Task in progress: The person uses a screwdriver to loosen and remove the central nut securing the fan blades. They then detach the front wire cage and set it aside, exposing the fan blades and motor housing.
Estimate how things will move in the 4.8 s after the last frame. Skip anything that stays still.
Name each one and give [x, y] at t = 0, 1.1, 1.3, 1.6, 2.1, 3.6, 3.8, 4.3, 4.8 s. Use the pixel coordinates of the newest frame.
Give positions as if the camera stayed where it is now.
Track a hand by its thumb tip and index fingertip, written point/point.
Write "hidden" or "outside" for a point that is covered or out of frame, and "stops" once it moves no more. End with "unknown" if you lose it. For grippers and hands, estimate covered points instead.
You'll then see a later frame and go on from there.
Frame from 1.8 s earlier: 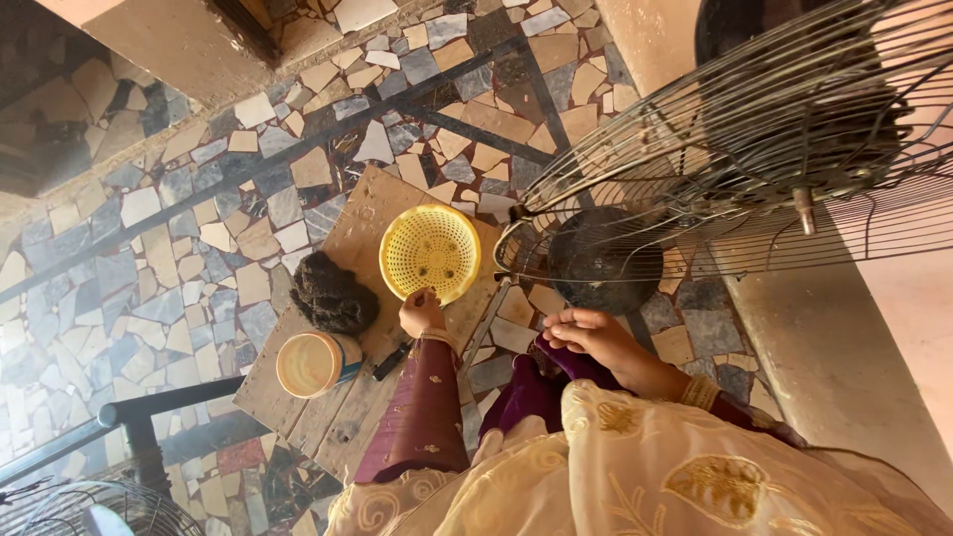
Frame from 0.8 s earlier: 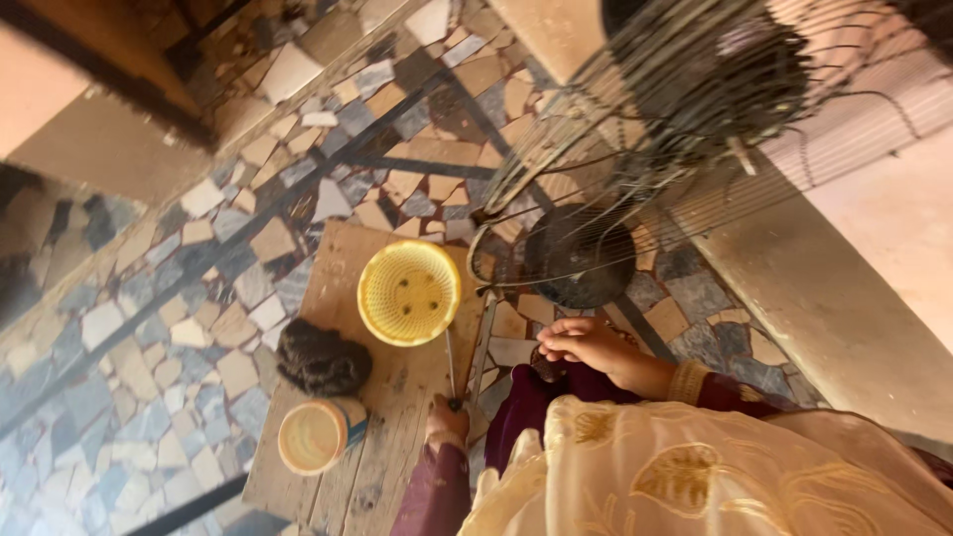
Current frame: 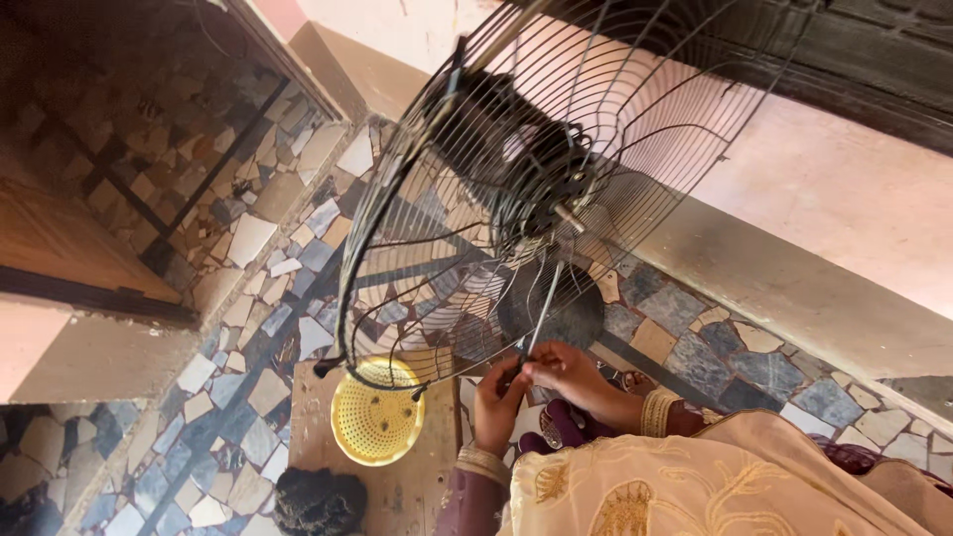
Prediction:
black-handled screwdriver: [536, 331] [657, 271] [645, 277] [645, 278] [644, 277] [649, 277] [651, 272] [642, 291] [608, 324]
left hand: [526, 379]/[523, 364] [564, 260]/[565, 256] [563, 249]/[569, 248] [581, 240]/[582, 238] [596, 244]/[585, 245] [590, 250]/[583, 246] [586, 253]/[582, 247] [590, 263]/[588, 264] [576, 309]/[576, 306]
right hand: [530, 370]/[532, 368] [651, 278]/[627, 269] [647, 272]/[617, 272] [646, 273]/[617, 273] [637, 286]/[616, 273] [649, 293]/[645, 311] [656, 318]/[647, 318] [620, 251]/[603, 279] [574, 225]/[568, 239]

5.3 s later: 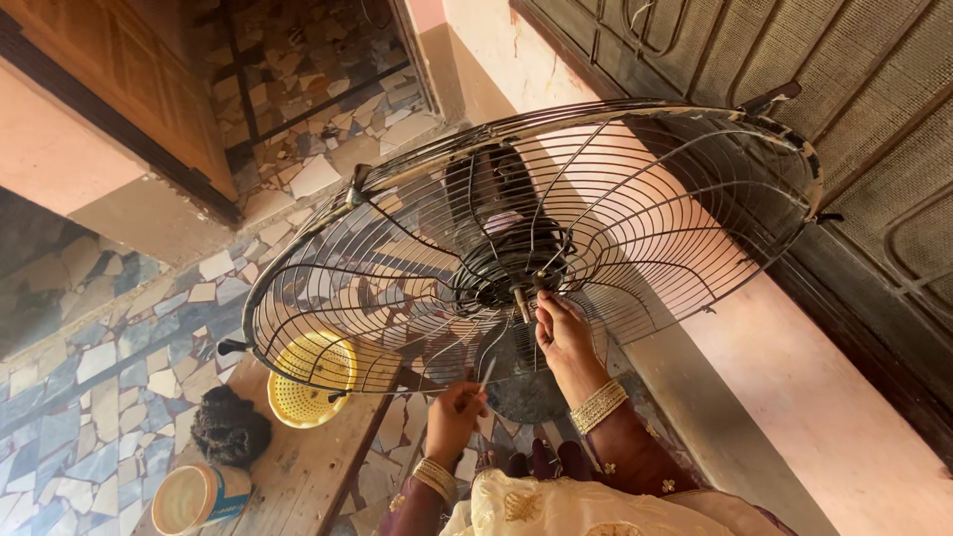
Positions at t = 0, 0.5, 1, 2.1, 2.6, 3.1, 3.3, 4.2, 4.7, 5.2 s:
black-handled screwdriver: [474, 405] [359, 441] hidden [297, 438] stops
small metal screw: [539, 292] [562, 283] [555, 279] [554, 284] [538, 298] [537, 298] [541, 295] [532, 304] stops
left hand: [478, 395]/[477, 390] [374, 448]/[370, 432] [321, 424]/[314, 409] [515, 370]/[516, 362] [534, 303]/[524, 301] [534, 301]/[529, 296] [545, 300]/[535, 297] [530, 297]/[532, 309] stops
right hand: [545, 296]/[547, 301] [566, 282]/[554, 290] [552, 279]/[547, 283] [556, 286]/[554, 292] [555, 305]/[547, 297] [555, 314]/[544, 296] [558, 312]/[544, 294] [555, 320]/[545, 320] [553, 317]/[544, 318] [544, 315]/[529, 318]

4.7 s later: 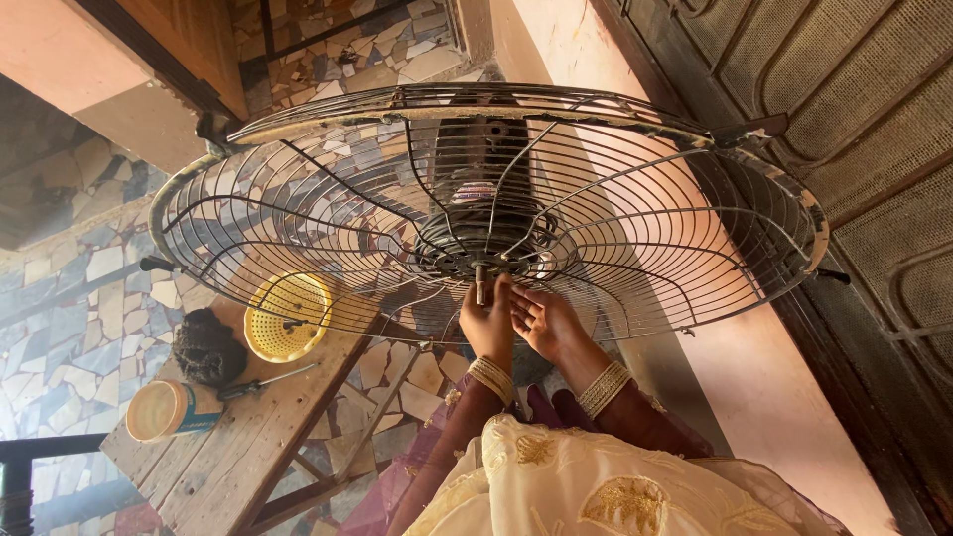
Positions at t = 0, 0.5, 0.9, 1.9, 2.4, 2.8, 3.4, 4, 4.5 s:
small metal screw: [506, 283] [506, 285] [506, 284] [506, 286] [504, 280] [507, 281] [509, 293] [488, 313] [426, 345]
left hand: [502, 279]/[502, 284] [499, 277]/[508, 285] [506, 281]/[502, 286] [508, 282]/[505, 282] [502, 278]/[508, 288] [503, 278]/[506, 285] [504, 297]/[508, 289] [485, 317]/[490, 312] [422, 344]/[431, 340]
right hand: [528, 293]/[520, 292] [518, 290]/[503, 291] [517, 288]/[504, 287] [515, 285]/[504, 289] [514, 287]/[505, 291] [513, 288]/[510, 292] [518, 288]/[505, 291] [502, 318]/[498, 310] [426, 353]/[430, 342]

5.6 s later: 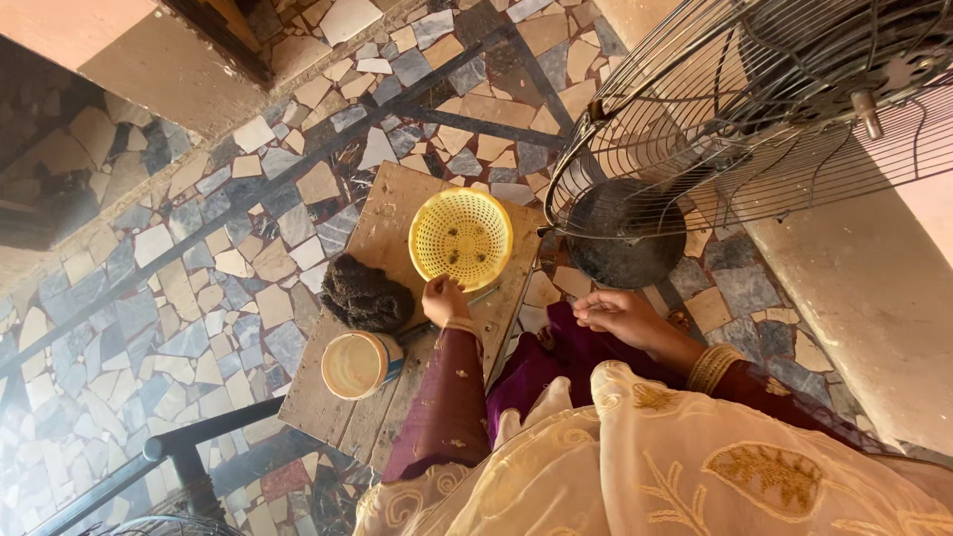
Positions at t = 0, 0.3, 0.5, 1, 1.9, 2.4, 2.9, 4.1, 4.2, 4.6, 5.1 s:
black-handled screwdriver: [423, 329] [423, 329] [451, 321] [529, 321] [869, 281] [911, 264] [935, 268] [937, 266] [940, 263] [939, 261] [933, 261]
small metal screw: hidden hidden hidden hidden [905, 127] [905, 127] [933, 114] outside stops
left hand: [444, 277]/[446, 273] [462, 334]/[457, 321] [463, 339]/[455, 315] [528, 327]/[531, 314] [785, 229]/[788, 223] [815, 184]/[807, 188] [834, 180]/[820, 182] [825, 174]/[812, 178] [827, 173]/[815, 177] [826, 173]/[818, 177] [817, 174]/[810, 175]
right hand: [585, 313]/[579, 308] [600, 318]/[593, 316] [590, 327]/[586, 324] [572, 332]/[569, 334] [805, 310]/[778, 298] [864, 300]/[807, 295] [870, 297]/[800, 295] [887, 288]/[805, 292] [887, 288]/[806, 289] [877, 289]/[810, 290] [867, 289]/[811, 296]

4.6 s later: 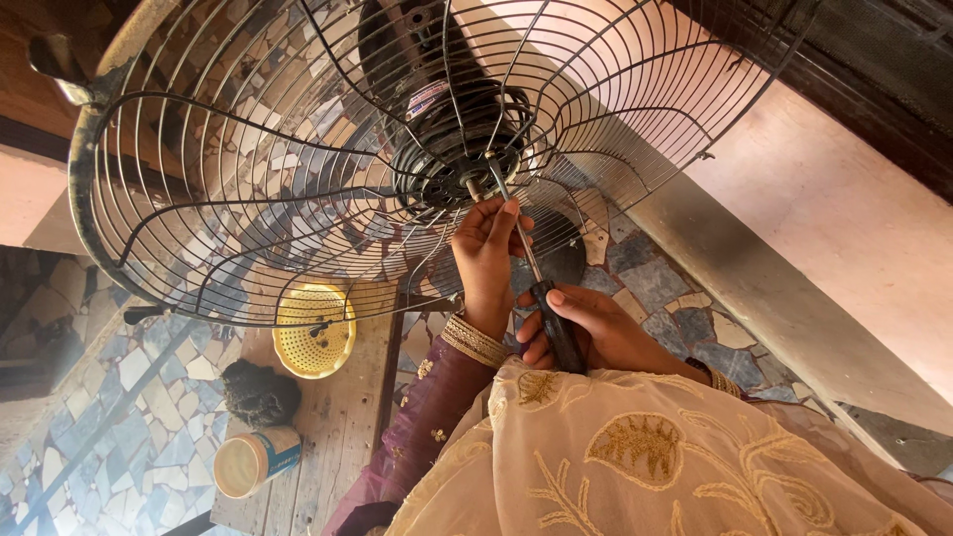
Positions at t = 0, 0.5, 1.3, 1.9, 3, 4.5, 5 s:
left hand: [510, 203]/[515, 204] [508, 204]/[514, 203] [515, 206]/[517, 209] [512, 208]/[517, 210] [153, 173]/[130, 172] [138, 182]/[120, 172] [149, 188]/[132, 173]
right hand: [556, 293]/[525, 303] [551, 295]/[527, 308] [548, 290]/[514, 305] [550, 291]/[522, 306] [546, 296]/[538, 278] [537, 299]/[528, 293] [538, 301]/[537, 288]

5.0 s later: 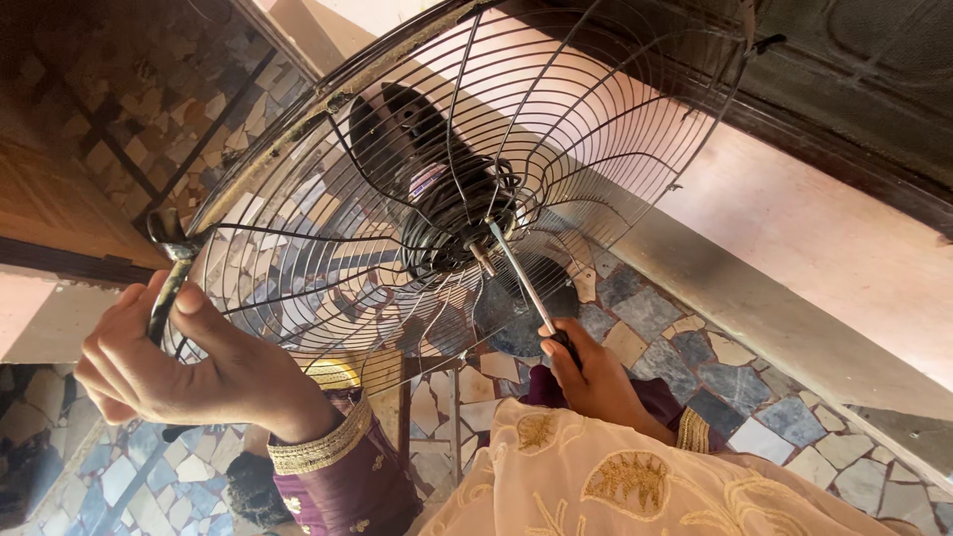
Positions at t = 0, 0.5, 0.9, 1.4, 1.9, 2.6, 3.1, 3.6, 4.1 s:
black-handled screwdriver: [542, 310] [546, 315] [557, 318] [562, 319] [544, 315] [557, 312] [552, 306] [563, 325] [561, 324]
left hand: [188, 303]/[164, 283] [174, 287]/[130, 282] [456, 252]/[436, 229] [450, 233]/[444, 211] stops
right hand: [549, 344]/[545, 330] [567, 322]/[535, 331] [570, 324]/[545, 338] [577, 327]/[554, 340] [554, 345]/[548, 335] [568, 327]/[551, 339] [565, 336]/[561, 333] [584, 327]/[557, 344] [581, 325]/[554, 343]

